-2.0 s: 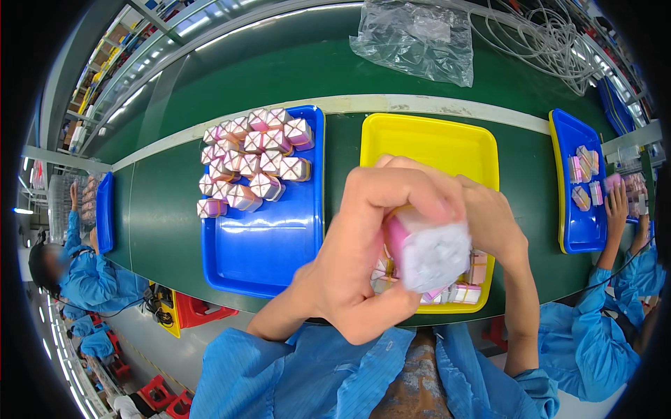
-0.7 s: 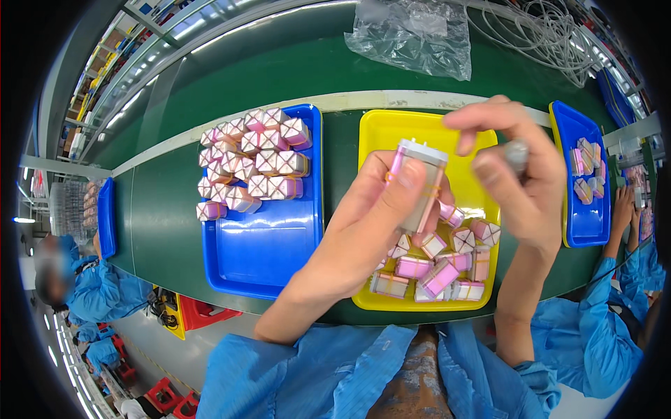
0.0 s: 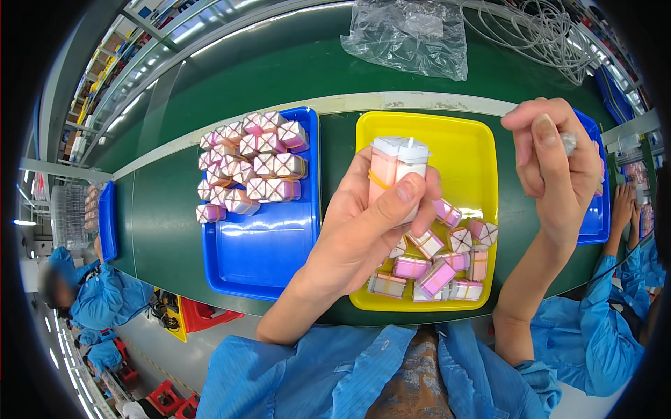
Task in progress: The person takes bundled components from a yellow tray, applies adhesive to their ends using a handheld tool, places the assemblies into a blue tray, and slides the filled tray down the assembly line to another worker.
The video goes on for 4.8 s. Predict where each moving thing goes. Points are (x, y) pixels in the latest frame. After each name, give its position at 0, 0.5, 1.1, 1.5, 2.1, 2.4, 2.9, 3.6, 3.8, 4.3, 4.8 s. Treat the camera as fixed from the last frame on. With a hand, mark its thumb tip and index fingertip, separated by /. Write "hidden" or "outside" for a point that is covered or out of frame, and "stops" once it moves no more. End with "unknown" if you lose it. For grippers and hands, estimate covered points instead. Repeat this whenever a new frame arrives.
slim gray adhesive applicator: (566, 142) (475, 242) (540, 200) (569, 177) (522, 182) (505, 175) (506, 159) (533, 133) (549, 141) (522, 141) (501, 130)
blue tray filled with bundles: (260, 206) (260, 206) (260, 206) (260, 206) (230, 235) (190, 245) (154, 241) (133, 220) stops
pink and white banded bundle: (396, 180) (412, 221) (409, 184) (407, 165) (407, 165) (407, 165) (407, 165) (407, 165) (407, 165) (414, 171) (394, 194)
left hand: (376, 157)/(424, 153) (440, 248)/(441, 190) (439, 247)/(424, 208) (209, 241)/(192, 234) (183, 271)/(187, 266) (171, 287)/(176, 281) (143, 288)/(147, 283) (151, 226)/(146, 222) (386, 183)/(415, 165) (418, 197)/(397, 183) (418, 211)/(397, 161)
right hand: (545, 120)/(510, 114) (615, 132)/(576, 218) (580, 163)/(552, 195) (539, 158)/(530, 195) (476, 169)/(494, 198) (457, 163)/(470, 188) (459, 140)/(477, 173) (497, 103)/(509, 151) (502, 105)/(509, 144) (474, 136)/(478, 136) (477, 126)/(449, 135)

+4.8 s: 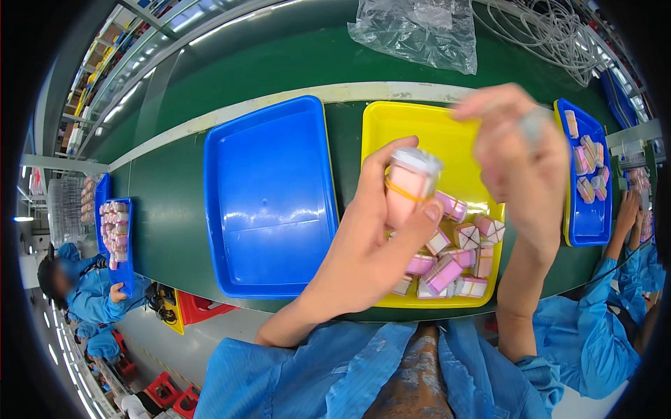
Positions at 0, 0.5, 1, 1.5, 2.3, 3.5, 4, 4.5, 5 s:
slim gray adhesive applicator: (529, 130) (462, 220) (458, 221) (438, 196) (454, 216) (455, 231) (450, 237) (464, 209) (439, 255)
pink and white banded bundle: (410, 189) (417, 229) (415, 233) (410, 239) (408, 239) (395, 238) (403, 241) (393, 214) (382, 208)
left hand: (436, 208)/(413, 153) (441, 238)/(455, 199) (444, 246)/(444, 175) (448, 239)/(421, 153) (437, 253)/(426, 170) (427, 253)/(410, 165) (431, 253)/(417, 166) (416, 230)/(409, 154) (413, 214)/(409, 148)
right hand: (506, 124)/(474, 130) (616, 100)/(581, 216) (618, 117)/(578, 224) (570, 84)/(549, 183) (599, 102)/(572, 197) (612, 119)/(580, 218) (605, 118)/(571, 221) (590, 103)/(567, 192) (397, 251)/(393, 181)

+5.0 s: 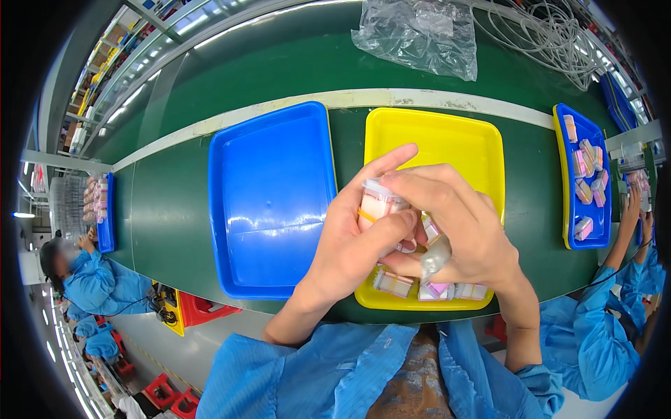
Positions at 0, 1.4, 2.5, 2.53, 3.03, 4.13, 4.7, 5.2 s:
slim gray adhesive applicator: (436, 255) (522, 163) (500, 127) (502, 125) (500, 125) (423, 162) (500, 118) (509, 119)
pink and white banded bundle: (382, 209) (397, 193) (337, 187) (342, 187) (215, 150) (221, 143) stops
pink and white banded bundle: (439, 210) (439, 210) (457, 129) (458, 127) (449, 134) (379, 185) (390, 174) (372, 180)
left hand: (411, 216)/(407, 153) (375, 172)/(416, 155) (323, 229)/(328, 136) (324, 224)/(326, 134) (218, 161)/(220, 140) (417, 214)/(389, 160) (399, 174)/(401, 148) (364, 174)/(396, 153)
right hand: (396, 252)/(392, 184) (483, 136)/(467, 126) (477, 143)/(462, 100) (476, 141)/(464, 98) (468, 146)/(441, 92) (398, 176)/(367, 138) (472, 116)/(449, 83) (482, 112)/(463, 75)

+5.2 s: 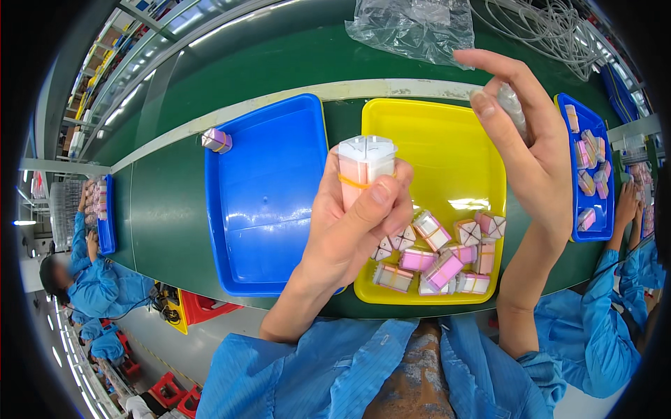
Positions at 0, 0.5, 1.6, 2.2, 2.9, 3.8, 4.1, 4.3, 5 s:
slim gray adhesive applicator: (511, 108) (461, 214) (523, 142) (526, 122) (468, 160) (517, 190) (518, 183) (523, 177) (557, 209)
pink and white banded bundle: (366, 174) (387, 178) (409, 255) (235, 127) (229, 132) stops
pink and white banded bundle: (432, 230) (432, 230) (475, 124) (460, 111) (383, 110) (414, 189) (423, 194) (438, 197) (403, 191)
left hand: (358, 168)/(392, 144) (399, 185)/(404, 154) (392, 272)/(409, 204) (236, 141)/(241, 113) (335, 163)/(322, 115) (445, 192)/(426, 147) (451, 202)/(436, 159) (450, 186)/(449, 147) (385, 211)/(420, 152)
right hand: (482, 101)/(461, 62) (448, 229)/(455, 211) (492, 140)/(486, 92) (478, 127)/(468, 65) (387, 173)/(442, 104) (608, 129)/(581, 203) (620, 132)/(591, 202) (617, 126)/(591, 193) (602, 143)/(572, 203)

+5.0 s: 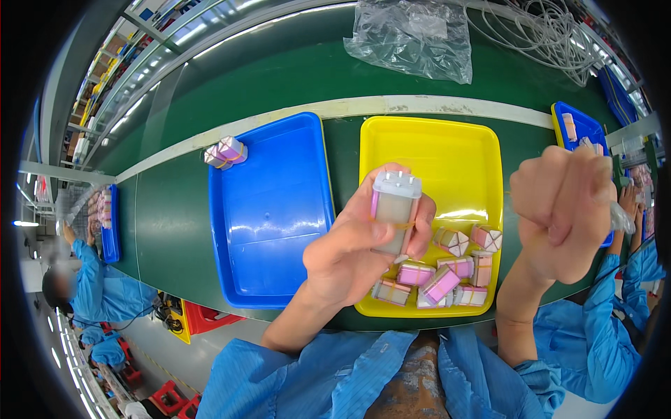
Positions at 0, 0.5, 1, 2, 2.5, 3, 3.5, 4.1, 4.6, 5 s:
slim gray adhesive applicator: (547, 224) (566, 243) (530, 227) (426, 190) (498, 192) (500, 187) (521, 182) (483, 197) (502, 178) (443, 137)
pink and white banded bundle: (393, 213) (357, 277) (320, 232) (239, 145) stops
pink and white banded bundle: (486, 238) (486, 238) (460, 226) (380, 195) (378, 181) (367, 188) (365, 187) (333, 234) (319, 160) (259, 139)
pink and white banded bundle: (453, 242) (453, 242) (453, 242) (453, 242) (453, 242) (453, 242) (453, 242) (451, 207) (442, 174) (363, 151)
left hand: (378, 231)/(412, 173) (362, 292)/(363, 231) (333, 253)/(329, 193) (391, 207)/(384, 153) (377, 177)/(386, 142) (353, 169)/(380, 145) (319, 157)/(387, 147) (280, 263)/(351, 201) (322, 185)/(317, 148) (258, 144)/(259, 118)
right hand: (590, 157)/(560, 218) (526, 235)/(529, 231) (444, 272)/(452, 235) (382, 246)/(386, 146) (422, 285)/(475, 87) (430, 238)/(481, 82) (488, 198)/(484, 146) (478, 222)/(460, 184) (477, 201)/(472, 133) (401, 177)/(384, 110)

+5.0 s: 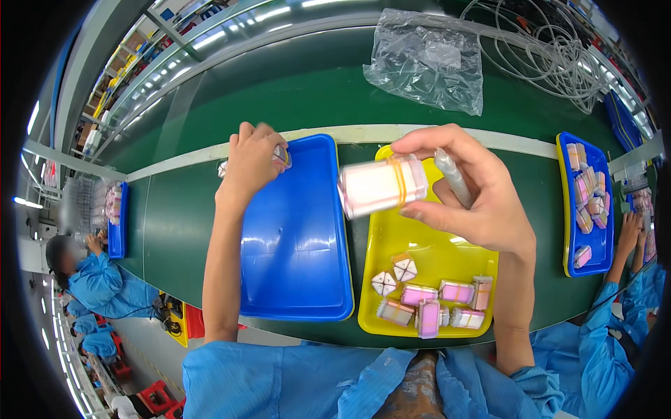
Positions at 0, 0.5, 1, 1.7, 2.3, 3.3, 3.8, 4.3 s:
slim gray adhesive applicator: (453, 176) (449, 206) (519, 182) (440, 255) (494, 170) (498, 178) (484, 177) (459, 197)
pink and white banded bundle: (383, 185) (370, 225) (388, 221) (366, 228) (340, 244) (312, 169) (301, 150) (301, 150)
pink and white banded bundle: (404, 267) (404, 267) (404, 267) (430, 217) (460, 146) (446, 170) (438, 189) (388, 205)
left hand: (277, 162)/(279, 138) (406, 253)/(386, 195) (392, 209)/(416, 190) (343, 209)/(391, 188) (307, 275)/(377, 218) (306, 188)/(319, 161) (304, 150)/(310, 119) (393, 203)/(384, 168)
right hand: (413, 209)/(403, 149) (420, 212)/(402, 159) (475, 188)/(464, 140) (438, 260)/(425, 238) (443, 191)/(439, 136) (453, 204)/(461, 145) (450, 202)/(431, 147) (427, 224)/(415, 191)

